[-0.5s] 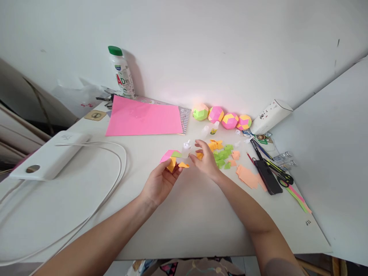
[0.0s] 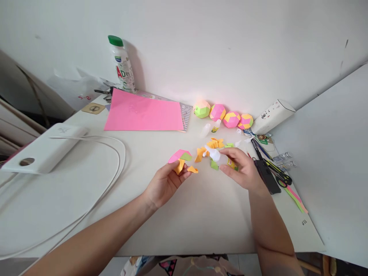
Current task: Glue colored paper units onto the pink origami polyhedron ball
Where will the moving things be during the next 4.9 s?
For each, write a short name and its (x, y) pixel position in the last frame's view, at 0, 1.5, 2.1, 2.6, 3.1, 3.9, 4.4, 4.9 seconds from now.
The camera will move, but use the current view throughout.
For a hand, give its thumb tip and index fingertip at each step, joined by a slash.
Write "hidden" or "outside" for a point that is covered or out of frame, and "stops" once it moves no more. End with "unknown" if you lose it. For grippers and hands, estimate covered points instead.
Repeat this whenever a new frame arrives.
partly built pink origami ball: (181, 158) (190, 167) (190, 167) (191, 167) (191, 167) (191, 167) (189, 165) (188, 162)
clear glue bottle with yellow label: (224, 160) (223, 177) (221, 177) (220, 177) (219, 176) (219, 175) (221, 176) (225, 165)
folded yellow-orange paper unit: (193, 169) (198, 178) (197, 179) (197, 179) (197, 179) (197, 179) (196, 177) (194, 176)
left hand: (180, 160)/(184, 163) (188, 169)/(192, 172) (187, 170)/(191, 170) (187, 170)/(191, 170) (187, 170)/(191, 170) (187, 170)/(192, 168) (185, 168)/(189, 168) (183, 165)/(185, 166)
right hand: (220, 165)/(219, 151) (222, 189)/(219, 172) (220, 182)/(217, 175) (219, 182)/(216, 176) (225, 177)/(213, 174) (226, 175)/(215, 176) (229, 174)/(218, 176) (222, 173)/(222, 161)

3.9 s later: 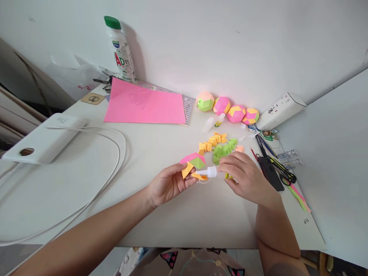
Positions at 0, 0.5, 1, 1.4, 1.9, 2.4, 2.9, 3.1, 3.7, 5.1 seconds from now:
partly built pink origami ball: (193, 163) (191, 160) (189, 157) (191, 157) (189, 157) (188, 157) (196, 163) (198, 167) (193, 180) (186, 172)
clear glue bottle with yellow label: (222, 172) (224, 173) (229, 162) (207, 156) stops
folded yellow-orange paper unit: (199, 176) (198, 174) (196, 172) (198, 176) (199, 176) (198, 176) (219, 169) (219, 168) (205, 174) (199, 176)
left hand: (188, 165)/(194, 163) (186, 163)/(191, 163) (184, 160)/(187, 161) (185, 162)/(190, 162) (186, 166)/(190, 162) (187, 166)/(191, 164) (192, 176)/(196, 176) (197, 181)/(202, 175) (196, 171)/(200, 166) (190, 164)/(192, 157)
right hand: (229, 172)/(218, 172) (232, 172)/(221, 173) (225, 170)/(226, 157) (198, 163)/(207, 154) (218, 164)/(223, 144) (196, 182)/(199, 176) (221, 174)/(214, 163) (221, 171)/(214, 162) (209, 176)/(203, 172) (200, 172)/(200, 175)

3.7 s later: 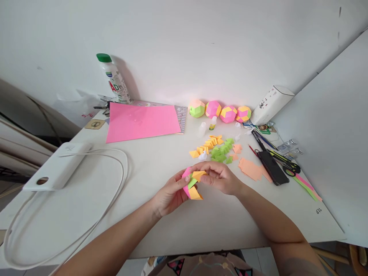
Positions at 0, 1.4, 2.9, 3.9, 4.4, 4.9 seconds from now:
partly built pink origami ball: (191, 184) (182, 177) (182, 180) stops
folded yellow-orange paper unit: (199, 176) (196, 179) (194, 182) (193, 185) (191, 189) (190, 189)
left hand: (191, 174)/(196, 169) (184, 169)/(187, 163) (184, 168)/(190, 165) (184, 168)/(190, 164) (185, 168)/(186, 166) (187, 169)/(187, 167)
right hand: (203, 177)/(197, 175) (195, 175)/(197, 178) (196, 179)/(196, 182) (194, 181)/(195, 184) (191, 182)/(193, 186) (190, 183)/(193, 187)

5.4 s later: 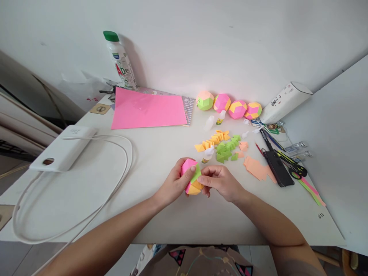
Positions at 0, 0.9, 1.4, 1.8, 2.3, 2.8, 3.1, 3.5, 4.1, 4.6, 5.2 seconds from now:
partly built pink origami ball: (191, 176) (198, 160) (197, 160) (195, 161) (197, 162) (195, 163) (199, 165) (200, 174) (200, 176) (204, 182) (204, 179)
folded yellow-orange paper unit: (197, 185) (203, 171) (200, 172) (200, 174) (195, 169) (195, 174) (202, 180) (208, 179) (214, 177) (211, 181) (206, 176)
left hand: (196, 164)/(196, 164) (200, 172)/(202, 172) (200, 171)/(205, 171) (199, 171)/(203, 172) (192, 163)/(195, 173) (197, 170)/(203, 173) (200, 181)/(206, 174) (194, 175)/(193, 149) (201, 185)/(204, 171) (201, 180)/(199, 184) (197, 178)/(197, 182)
right hand: (198, 177)/(201, 183) (204, 166)/(204, 170) (203, 167)/(201, 170) (201, 169)/(201, 173) (200, 175)/(198, 175) (205, 166)/(198, 162) (211, 165)/(207, 169) (205, 180)/(207, 179) (204, 183)/(202, 181) (211, 164)/(204, 164) (212, 171)/(206, 173)

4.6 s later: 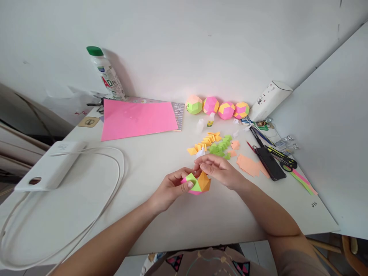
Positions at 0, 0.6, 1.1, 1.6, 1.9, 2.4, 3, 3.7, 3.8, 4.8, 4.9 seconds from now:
partly built pink origami ball: (196, 183) (195, 181) (197, 183) (195, 180) (193, 177) (196, 184) (189, 175) (197, 182) (197, 184) (191, 196) (191, 196)
clear glue bottle with yellow label: (200, 156) (200, 156) (200, 156) (200, 156) (200, 156) (200, 156) (200, 156) (200, 156) (200, 156) (214, 149) (221, 153)
folded yellow-orange paper unit: (202, 182) (197, 177) (200, 183) (189, 174) (183, 168) (188, 172) hidden hidden hidden hidden hidden
left hand: (193, 182)/(192, 186) (187, 180)/(188, 184) (192, 187)/(190, 189) (188, 177)/(191, 180) (182, 171)/(192, 170) (185, 174)/(195, 174) (180, 164)/(192, 171) (191, 182)/(193, 183) (191, 180)/(190, 186) (190, 183)/(185, 188) (190, 184)/(186, 188)
right hand: (201, 166)/(195, 166) (202, 172)/(197, 174) (202, 179)/(201, 172) (201, 167)/(196, 169) (204, 170)/(196, 168) (201, 171)/(197, 169) (194, 184)/(193, 180) (193, 181)/(195, 181) (196, 174)/(197, 179) (212, 156)/(213, 144) (222, 157)/(219, 145)

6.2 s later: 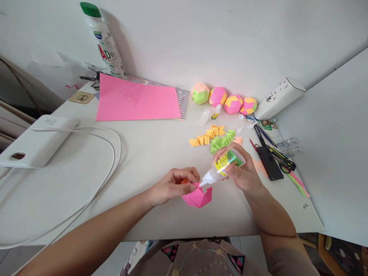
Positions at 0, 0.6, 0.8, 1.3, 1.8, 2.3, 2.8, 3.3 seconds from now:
right hand: (224, 166)/(224, 162) (223, 171)/(224, 164) (223, 173)/(226, 166) (223, 170)/(225, 165) (223, 174)/(226, 168) (222, 174)/(226, 170) (223, 176)/(226, 170) (221, 172)/(226, 168)

